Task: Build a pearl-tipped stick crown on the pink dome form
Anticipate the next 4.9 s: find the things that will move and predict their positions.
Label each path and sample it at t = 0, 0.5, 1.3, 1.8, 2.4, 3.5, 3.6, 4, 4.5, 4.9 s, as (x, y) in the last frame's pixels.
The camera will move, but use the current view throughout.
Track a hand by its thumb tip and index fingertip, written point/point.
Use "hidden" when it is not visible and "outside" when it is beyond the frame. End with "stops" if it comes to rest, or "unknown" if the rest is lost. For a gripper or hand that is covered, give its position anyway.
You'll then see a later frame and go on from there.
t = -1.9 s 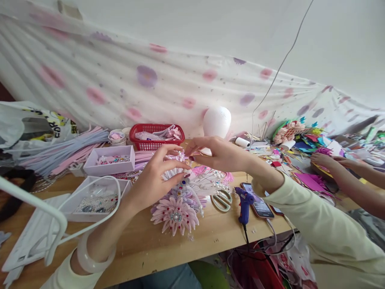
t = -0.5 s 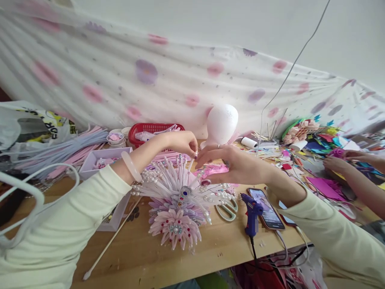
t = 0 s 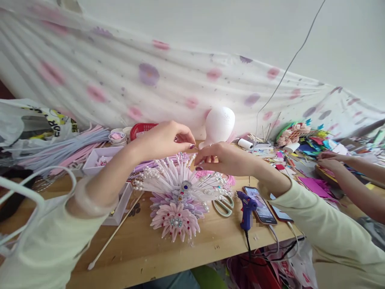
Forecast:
left hand: (190, 147)/(194, 148) (175, 182)/(179, 184) (198, 168)/(204, 165) (190, 165)/(195, 162) (187, 168)/(193, 169) (176, 169)/(181, 171) (176, 169)/(181, 170) (199, 171)/(207, 168) (208, 173)/(210, 177) (197, 166)/(206, 160)
right hand: (198, 168)/(194, 169) (199, 154)/(192, 155) (203, 172)/(199, 172) (201, 155)/(199, 155) (208, 194)/(205, 184) (203, 163)/(198, 162) (204, 162)/(199, 162) (217, 195)/(216, 184) (217, 196)/(208, 197) (214, 187)/(204, 190)

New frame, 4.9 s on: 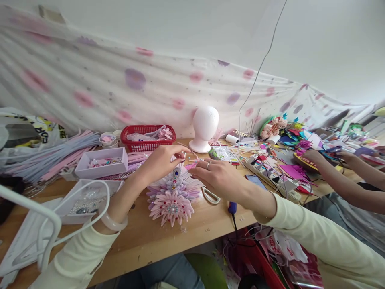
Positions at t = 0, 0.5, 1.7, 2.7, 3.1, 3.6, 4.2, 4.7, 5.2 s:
left hand: (183, 157)/(191, 152) (174, 158)/(181, 154) (189, 168)/(193, 156) (181, 164)/(193, 155) (186, 163)/(194, 154) (179, 159)/(185, 158) (176, 156)/(179, 157) (178, 156)/(182, 157) (182, 155)/(185, 156)
right hand: (198, 174)/(191, 177) (185, 154)/(181, 155) (196, 171)/(192, 173) (201, 177)/(194, 178) (197, 170)/(193, 173) (190, 166)/(188, 169) (190, 156)/(185, 158) (194, 156)/(189, 157) (190, 156)/(185, 157)

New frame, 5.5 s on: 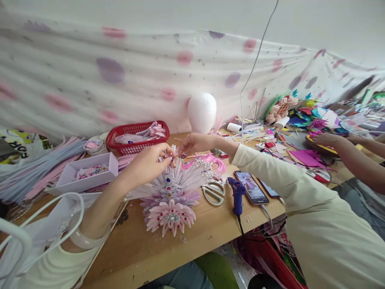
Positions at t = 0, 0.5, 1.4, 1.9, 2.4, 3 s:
pink flower crown with pearl-tipped sticks: (170, 195) (170, 195) (170, 195) (170, 195) (176, 186) (173, 188)
left hand: (171, 158)/(174, 158) (177, 160)/(179, 154) (174, 165)/(179, 165) (145, 168)/(150, 159) unknown
right hand: (183, 156)/(179, 157) (181, 156)/(175, 159) (182, 154)/(177, 156) (204, 148)/(200, 149) (200, 197)/(199, 194) (183, 215)/(184, 205)

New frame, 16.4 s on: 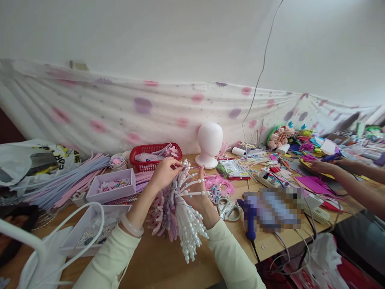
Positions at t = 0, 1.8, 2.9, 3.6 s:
left hand: (180, 169)/(183, 170) (165, 209)/(166, 194) (158, 236)/(158, 217) (160, 224)/(159, 210)

